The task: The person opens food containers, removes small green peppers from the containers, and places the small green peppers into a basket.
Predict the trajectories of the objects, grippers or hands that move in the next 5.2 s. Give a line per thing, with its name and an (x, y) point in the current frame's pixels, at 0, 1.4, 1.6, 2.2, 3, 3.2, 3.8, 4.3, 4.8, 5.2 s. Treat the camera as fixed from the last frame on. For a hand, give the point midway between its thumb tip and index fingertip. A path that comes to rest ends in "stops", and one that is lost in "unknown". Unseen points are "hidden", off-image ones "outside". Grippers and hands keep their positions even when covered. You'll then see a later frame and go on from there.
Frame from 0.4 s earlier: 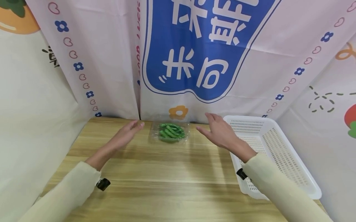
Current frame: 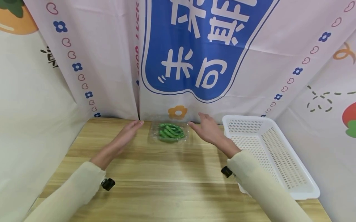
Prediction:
clear plastic clamshell container: (171, 131) (171, 131) (170, 131) (169, 131) (170, 134) (170, 137) (169, 144) (169, 151) (169, 156) (170, 158)
small green pepper: (172, 131) (172, 131) (172, 131) (171, 131) (171, 134) (171, 137) (170, 144) (171, 152) (171, 157) (171, 158)
left hand: (136, 120) (148, 128) (150, 128) (150, 129) (148, 132) (147, 135) (145, 143) (145, 151) (146, 156) (146, 158)
right hand: (189, 118) (180, 127) (178, 127) (177, 129) (180, 131) (181, 134) (181, 143) (182, 150) (183, 155) (182, 157)

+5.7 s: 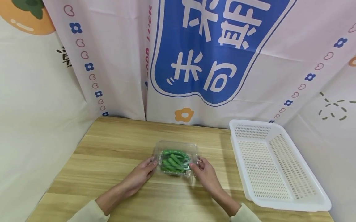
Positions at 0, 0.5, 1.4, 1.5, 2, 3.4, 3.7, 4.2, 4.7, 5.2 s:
right hand: (189, 159) (190, 155) (167, 163) (165, 165) (157, 166) (148, 170) (149, 170) stops

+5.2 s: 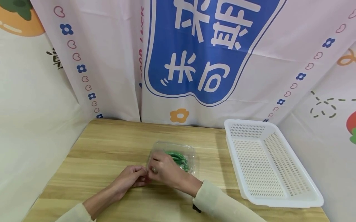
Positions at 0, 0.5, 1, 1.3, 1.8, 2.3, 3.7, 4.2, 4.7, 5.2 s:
left hand: (145, 174) (145, 173) (137, 163) (135, 153) (145, 144) (162, 152) (186, 176) (187, 177) (187, 175) (188, 172)
right hand: (145, 169) (144, 171) (149, 171) (158, 170) (175, 164) (188, 162) (188, 178) (187, 180) stops

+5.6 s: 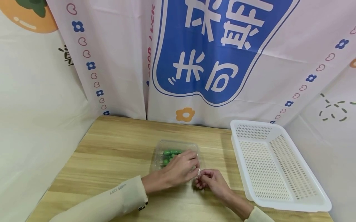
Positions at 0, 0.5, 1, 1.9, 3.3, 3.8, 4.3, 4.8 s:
left hand: (193, 167) (193, 169) (195, 164) (173, 140) (157, 124) (157, 124) (155, 127) (155, 132)

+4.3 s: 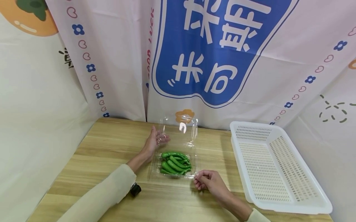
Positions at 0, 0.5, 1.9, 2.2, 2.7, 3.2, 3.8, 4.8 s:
left hand: (154, 129) (155, 133) (152, 143) (153, 146) stops
right hand: (190, 178) (190, 178) (189, 192) (187, 188) (184, 167) (178, 163) (175, 162) (171, 163)

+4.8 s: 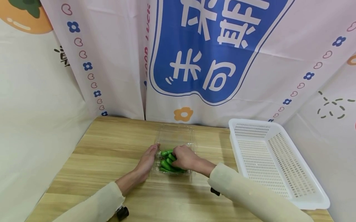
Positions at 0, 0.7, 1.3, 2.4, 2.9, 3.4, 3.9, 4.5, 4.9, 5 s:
small green pepper: (174, 159) (173, 159) (173, 158) (179, 145) (194, 135) (211, 130) (225, 128) (239, 128) (243, 129) (243, 131)
right hand: (170, 162) (169, 162) (167, 158) (173, 146) (187, 135) (203, 129) (219, 125) (232, 125) (237, 126) (237, 127)

